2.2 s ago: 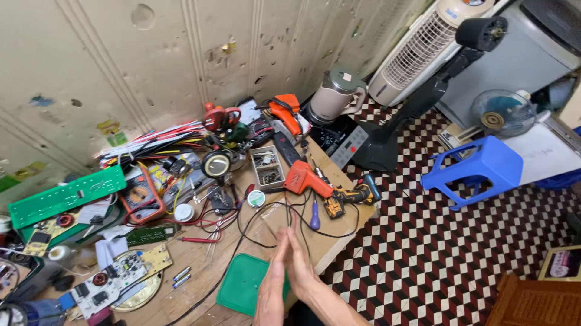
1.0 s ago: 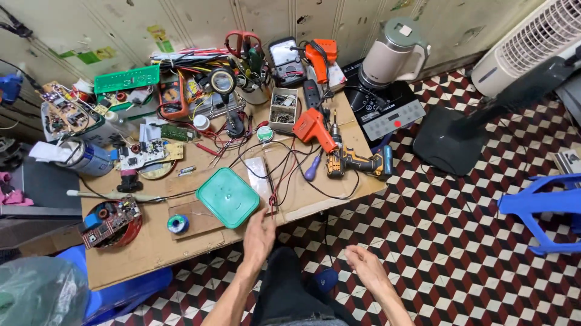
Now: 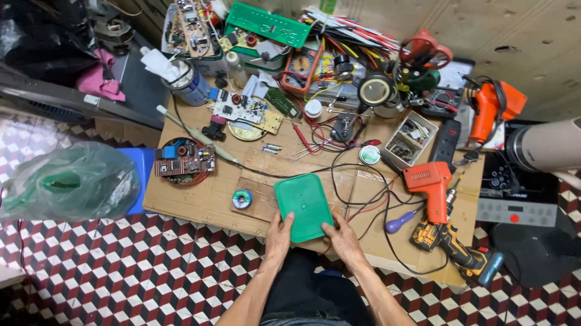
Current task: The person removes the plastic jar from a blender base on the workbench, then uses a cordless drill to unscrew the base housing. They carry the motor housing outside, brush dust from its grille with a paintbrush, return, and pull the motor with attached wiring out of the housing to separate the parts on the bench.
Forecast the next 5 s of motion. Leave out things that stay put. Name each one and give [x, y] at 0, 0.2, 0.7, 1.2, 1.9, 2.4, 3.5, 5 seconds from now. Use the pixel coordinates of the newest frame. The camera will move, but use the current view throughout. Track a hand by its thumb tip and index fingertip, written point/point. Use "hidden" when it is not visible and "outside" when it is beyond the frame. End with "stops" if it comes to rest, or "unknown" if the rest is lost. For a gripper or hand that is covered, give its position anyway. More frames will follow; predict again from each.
plastic box with green lid: [304, 207] [322, 198] [324, 195] [341, 194] [324, 188] [336, 183] [336, 183] hidden
blue-green solder spool: [241, 199] [241, 199] [223, 187] [180, 189] [155, 185] [155, 185] hidden hidden
brown circuit board with blue component: [185, 159] [185, 159] [185, 159] [185, 159] [191, 154] [180, 140] [201, 145] hidden
left hand: [292, 214]/[288, 205] [301, 206]/[290, 193] [232, 202]/[227, 180] [190, 191]/[171, 182] [157, 170]/[154, 135] [157, 161]/[127, 133] [146, 139]/[179, 135] unknown
right hand: [323, 224]/[328, 212] [337, 220]/[339, 213] [335, 216]/[341, 206] [346, 210]/[350, 209] [313, 216]/[322, 214] [321, 217]/[344, 209] [272, 196]/[280, 177] unknown

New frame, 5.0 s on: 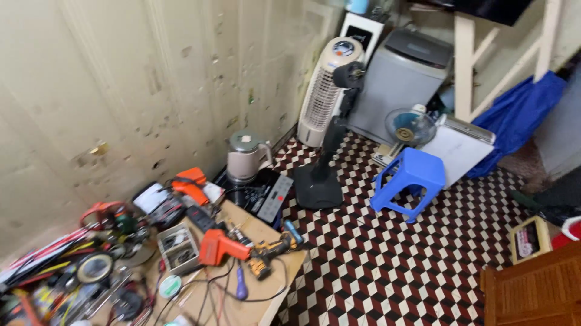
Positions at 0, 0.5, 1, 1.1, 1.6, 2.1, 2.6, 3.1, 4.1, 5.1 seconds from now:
black pedestal fan without blades: [332, 139] [332, 139] [332, 139] [332, 139] [329, 133] [318, 145] [324, 147] [324, 149] [323, 150] [373, 225]
dark gray fan motor cover: [345, 76] [345, 76] [345, 76] [345, 76] [342, 68] [326, 86] [330, 83] [336, 87] [336, 75] [388, 102]

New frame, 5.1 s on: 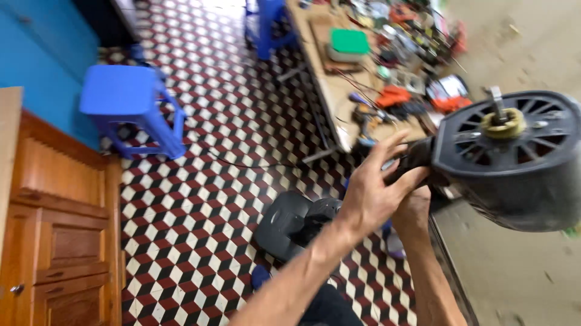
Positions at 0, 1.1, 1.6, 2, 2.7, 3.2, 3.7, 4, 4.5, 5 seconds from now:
black pedestal fan without blades: [331, 216] [291, 26] outside outside outside outside outside outside outside outside
dark gray fan motor cover: [527, 192] hidden outside outside outside outside outside outside outside outside
left hand: [423, 179]/[405, 138] [269, 35]/[289, 53] [262, 11]/[278, 28] outside outside outside outside outside outside outside
right hand: [406, 157]/[397, 156] outside outside outside outside outside outside outside outside outside

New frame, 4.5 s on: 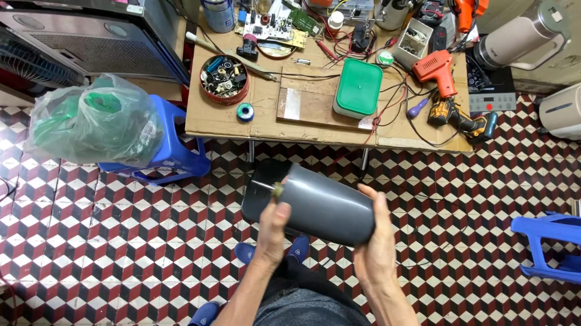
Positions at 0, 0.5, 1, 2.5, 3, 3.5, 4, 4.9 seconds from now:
black pedestal fan without blades: [269, 192] [291, 221] [351, 187] [363, 164] [362, 159] [347, 168] [375, 156] [359, 165]
dark gray fan motor cover: [329, 206] [307, 193] [304, 200] [316, 177] [317, 181] [302, 188] [332, 156] [313, 162]
yellow and black cordless drill: [450, 115] [450, 115] [450, 115] [450, 115] [445, 128] [492, 99] [500, 104] [433, 128]
left hand: [289, 208]/[289, 179] [265, 202]/[269, 185] [256, 212]/[265, 190] [307, 199]/[280, 183] [322, 194]/[282, 186] [284, 203]/[271, 191] [305, 156]/[292, 162] [279, 176]/[274, 170]
right hand: [381, 197]/[358, 188] [383, 189]/[362, 176] [343, 239]/[344, 165] [450, 98]/[452, 87] [456, 134]/[459, 123] [503, 117]/[515, 93] [530, 82]/[517, 84] [446, 152]/[436, 144]

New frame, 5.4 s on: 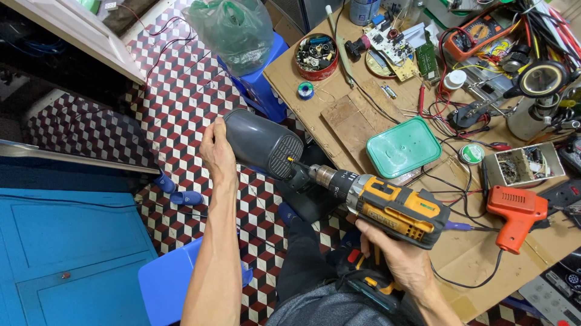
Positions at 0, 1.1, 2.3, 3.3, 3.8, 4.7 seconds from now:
yellow and black cordless drill: [390, 208] [380, 216] [384, 213] [392, 209] [385, 215] [399, 213]
right hand: [360, 224]/[357, 216] [374, 248]/[374, 232] [353, 234]/[356, 230] [362, 231]/[360, 228] [359, 239]/[361, 227] [366, 237]/[367, 238]

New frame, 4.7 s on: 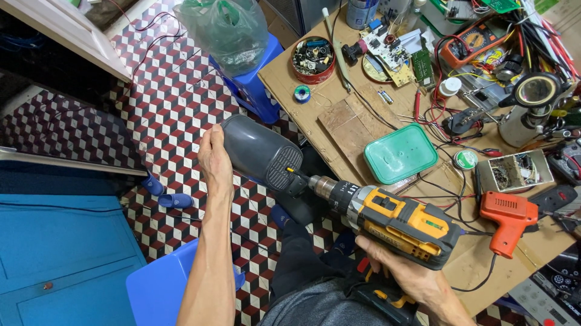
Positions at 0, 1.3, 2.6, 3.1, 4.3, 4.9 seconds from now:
black pedestal fan without blades: [299, 187] [303, 188] [313, 189] [275, 200] [274, 164] [277, 165]
dark gray fan motor cover: [261, 152] [262, 149] [274, 152] [279, 158] [414, 204] [419, 205]
yellow and black cordless drill: [398, 222] [421, 216] [480, 250] [425, 261] stops
left hand: [213, 127]/[230, 129] [213, 127]/[230, 131] [225, 131]/[236, 130] [235, 136]/[245, 142] [236, 132]/[244, 131] [249, 138]/[250, 132]
right hand: [364, 245]/[365, 245] [388, 235]/[382, 220] [472, 244]/[460, 245] [289, 203]/[316, 132] [429, 227]/[465, 204] [436, 220]/[461, 221]

